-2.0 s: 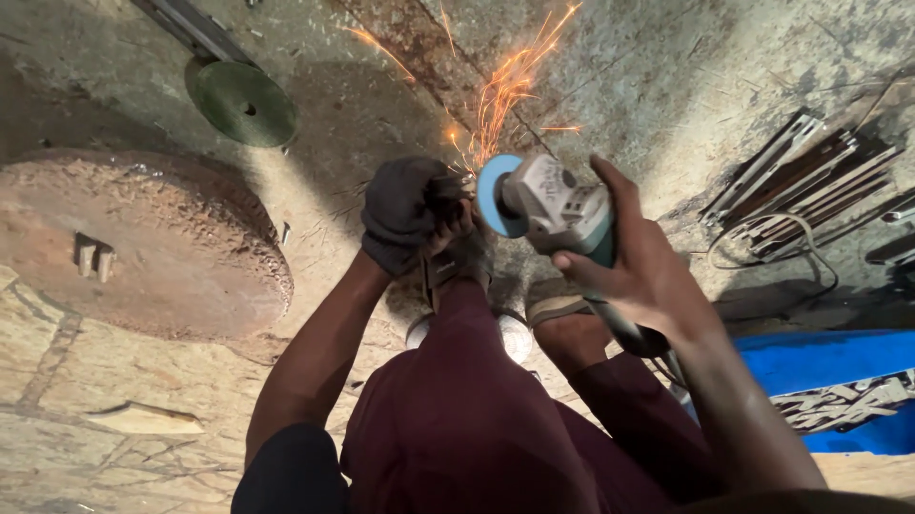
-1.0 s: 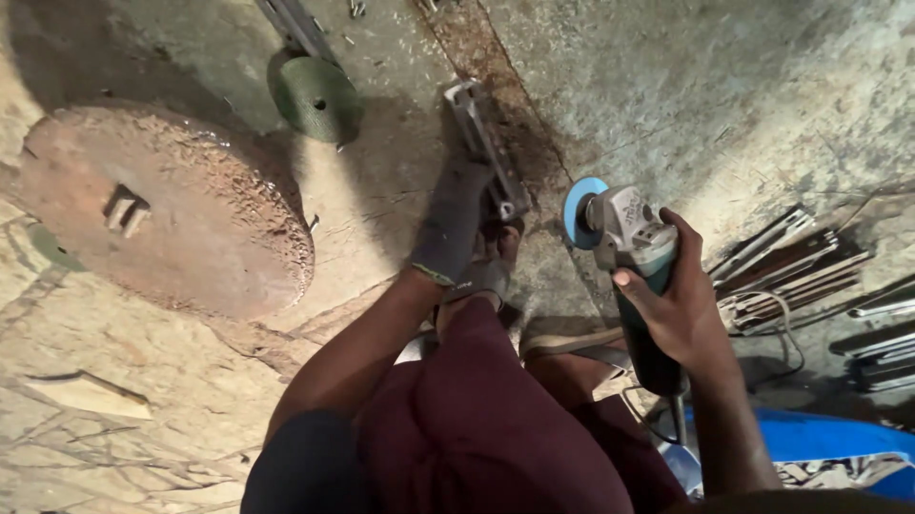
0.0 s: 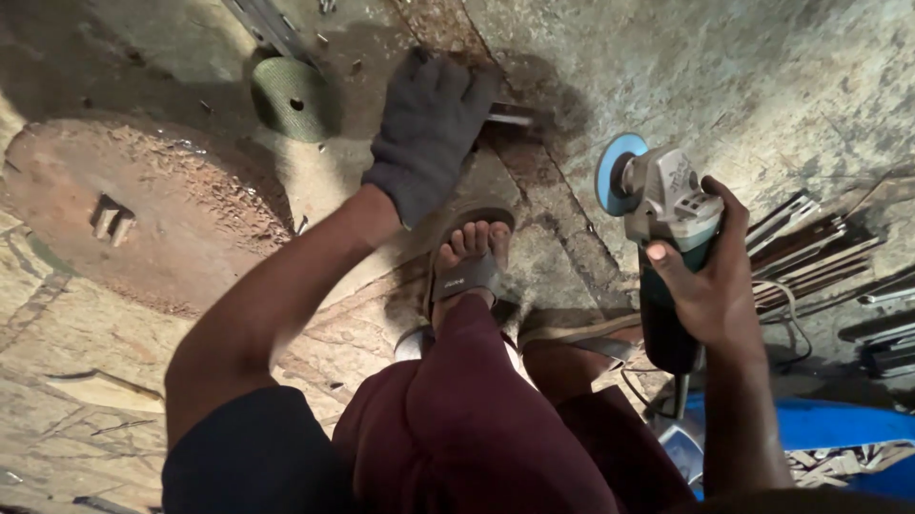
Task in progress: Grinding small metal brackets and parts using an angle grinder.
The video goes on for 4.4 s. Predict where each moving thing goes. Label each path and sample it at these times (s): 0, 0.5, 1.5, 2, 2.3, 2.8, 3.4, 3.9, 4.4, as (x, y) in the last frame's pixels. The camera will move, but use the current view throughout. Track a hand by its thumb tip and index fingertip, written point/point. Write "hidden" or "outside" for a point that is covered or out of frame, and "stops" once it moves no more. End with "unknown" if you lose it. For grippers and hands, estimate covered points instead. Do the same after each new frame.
angle grinder with blue disc: (672, 236) (673, 245) (664, 239) (661, 234) (611, 185) (568, 168) (563, 165) (554, 179) (586, 141)
rust-spotted slotted metal bracket: (483, 111) (519, 136) (494, 113) (506, 119) (513, 118) (500, 119) (505, 115) stops
left hand: (468, 115)/(489, 71) (504, 169)/(515, 129) (504, 162)/(481, 107) (428, 98)/(505, 116) (404, 111)/(515, 117) (396, 122)/(503, 122) (400, 124)/(510, 126) (404, 123)/(507, 129) (409, 123)/(507, 131)
right hand: (650, 247)/(710, 184) (648, 250)/(711, 189) (640, 246)/(703, 188) (635, 247)/(697, 183) (573, 223)/(658, 141) (539, 217)/(619, 125) (540, 208)/(620, 122) (531, 224)/(612, 127) (558, 185)/(657, 100)

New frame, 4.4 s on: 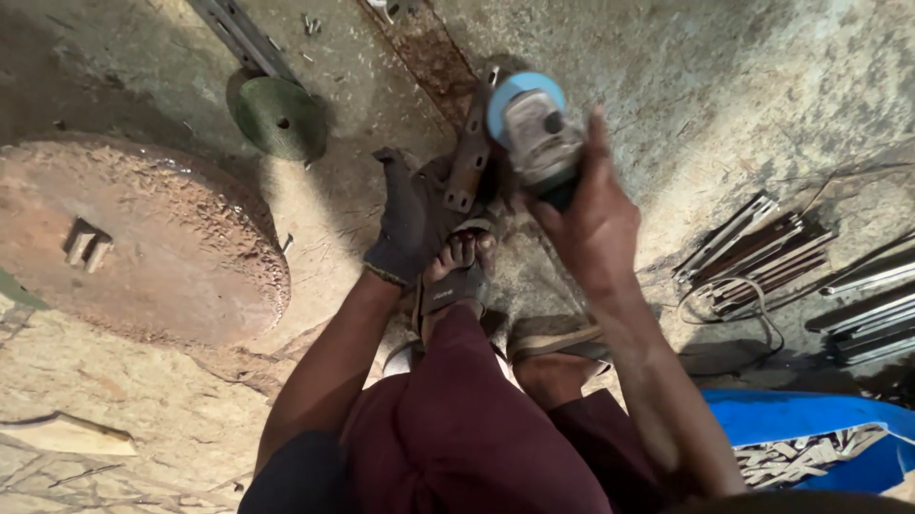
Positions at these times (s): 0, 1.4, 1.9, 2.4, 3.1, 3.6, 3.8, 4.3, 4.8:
angle grinder with blue disc: (546, 154) (641, 269) (663, 283) (664, 270) (626, 292) (587, 246) (586, 268) (566, 262) (550, 238)
rust-spotted slotted metal bracket: (475, 140) (520, 187) (488, 310) (511, 171) hidden hidden hidden hidden hidden
slotted steel channel bracket: (726, 237) (726, 237) (726, 237) (726, 237) (726, 237) (726, 237) (726, 271) (687, 246) (774, 183)
left hand: (380, 148)/(474, 149) (490, 254)/(540, 209) (483, 385)/(605, 310) (515, 192)/(569, 205) outside (752, 304)/(786, 287) (714, 269)/(750, 261) (720, 218)/(733, 219) (751, 194)/(792, 165)
right hand: (526, 197)/(605, 113) (624, 286)/(695, 249) (657, 313)/(695, 252) (667, 307)/(707, 238) (630, 299)/(665, 251) (574, 265)/(605, 219) (568, 288)/(614, 229) (562, 265)/(571, 235) (529, 263)/(553, 226)

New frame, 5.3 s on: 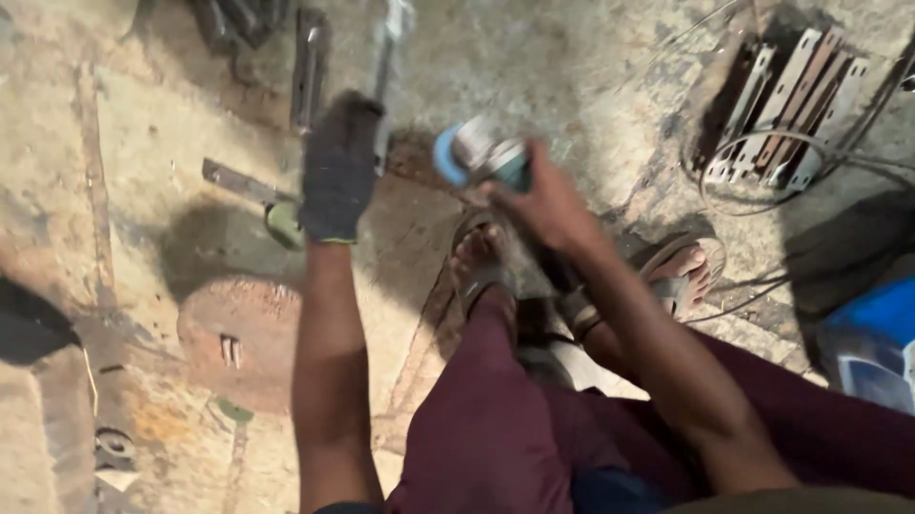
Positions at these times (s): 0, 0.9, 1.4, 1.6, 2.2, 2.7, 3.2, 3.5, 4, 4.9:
angle grinder with blue disc: (508, 174) (559, 144) (521, 151) (538, 138) (544, 147) (549, 153) (535, 149) (533, 149) (524, 159) (523, 156)
slotted steel channel bracket: (386, 83) (466, 155) (454, 160) (451, 161) (467, 184) stops
left hand: (374, 112)/(378, 108) (442, 195)/(433, 171) (472, 180)/(454, 161) (469, 184)/(445, 167) (495, 206)/(517, 203) (574, 201)/(574, 194) (567, 185)/(574, 174) (565, 182)/(579, 176) (561, 186)/(568, 183) (553, 184)/(565, 173)
right hand: (484, 189)/(521, 139) (532, 148)/(595, 98) (491, 165)/(556, 102) (511, 150)/(579, 93) (514, 174)/(572, 101) (510, 195)/(548, 126) (529, 189)/(521, 124) (532, 185)/(519, 124) (507, 200)/(509, 127) (531, 193)/(518, 118)

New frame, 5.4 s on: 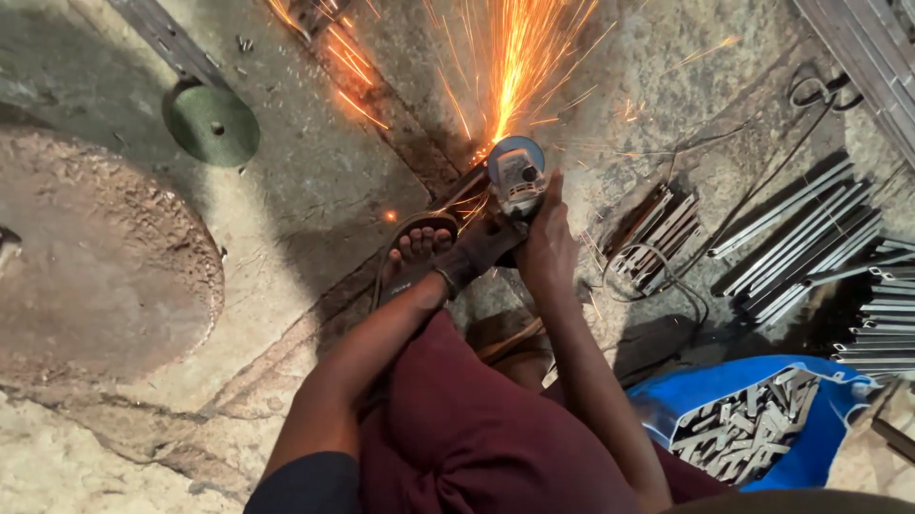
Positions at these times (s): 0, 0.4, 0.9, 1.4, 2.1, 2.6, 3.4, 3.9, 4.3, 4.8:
angle grinder with blue disc: (522, 196) (523, 197) (531, 197) (531, 196) (532, 194) (536, 198) (543, 201) (543, 192) stops
right hand: (519, 228)/(566, 172) (522, 230)/(564, 173) (522, 223)/(573, 174) (525, 223)/(574, 172) (510, 215)/(574, 169) (517, 219)/(585, 173) (528, 224)/(599, 180) (530, 216)/(598, 172) (521, 210)/(584, 169) (521, 212)/(585, 171)

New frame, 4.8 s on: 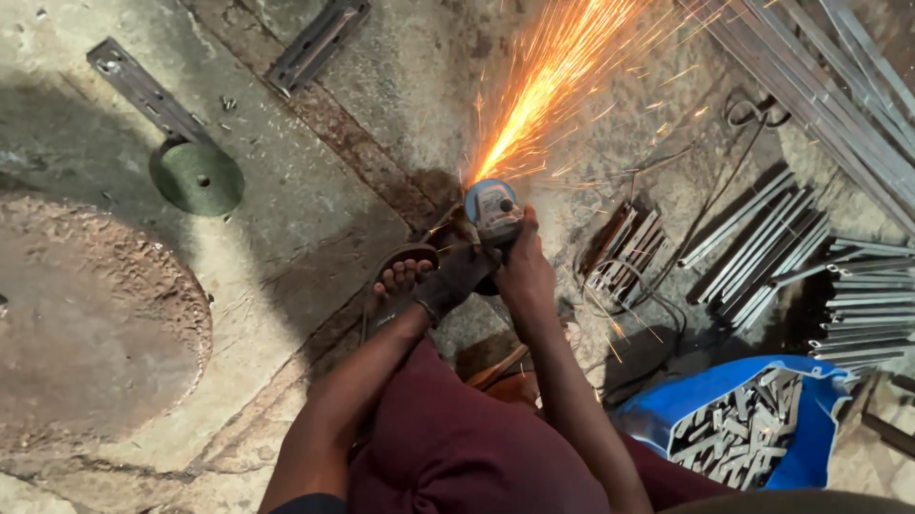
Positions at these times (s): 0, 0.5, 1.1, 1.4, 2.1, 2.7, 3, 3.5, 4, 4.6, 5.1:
angle grinder with blue disc: (497, 227) (495, 221) (500, 225) (500, 226) (511, 233) (503, 233) (499, 240) (488, 252) (480, 261) (495, 233) (496, 235)
right hand: (483, 249)/(534, 203) (492, 246)/(531, 196) (490, 252)/(536, 199) (485, 250)/(532, 200) (501, 258)/(553, 208) (489, 255)/(528, 216) (506, 269)/(524, 222) unknown

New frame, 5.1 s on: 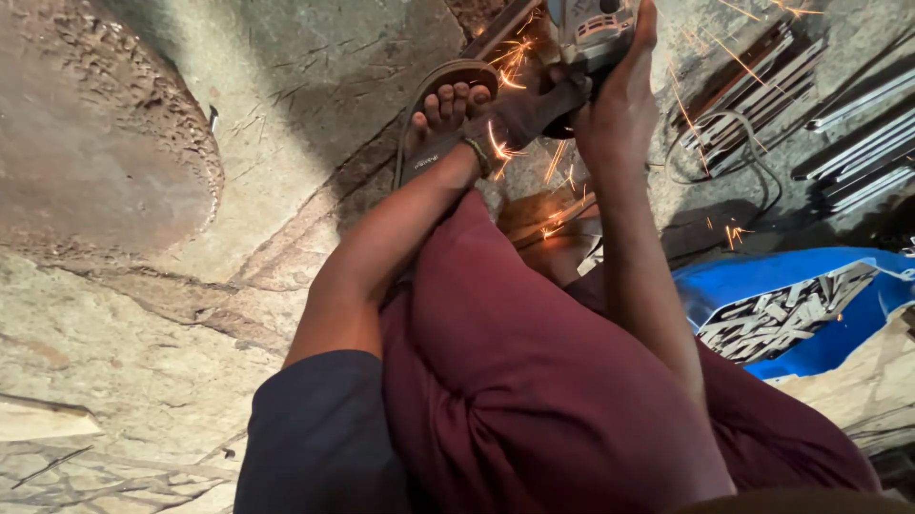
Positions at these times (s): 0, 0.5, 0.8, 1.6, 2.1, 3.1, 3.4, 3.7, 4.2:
left hand: (583, 85)/(586, 88) (582, 86)/(586, 88) (586, 85)/(585, 94) (577, 92)/(570, 92) (578, 90)/(577, 95) (576, 87)/(580, 92) (575, 81)/(579, 91) (579, 79)/(578, 93) (581, 78)/(569, 101)
right hand: (561, 70)/(655, 12) (574, 79)/(657, 12) (567, 73)/(657, 7) (588, 87)/(655, 11) (568, 81)/(648, 6) (574, 79)/(655, 8) (558, 71)/(658, 6) (558, 68)/outside (566, 75)/(667, 14)

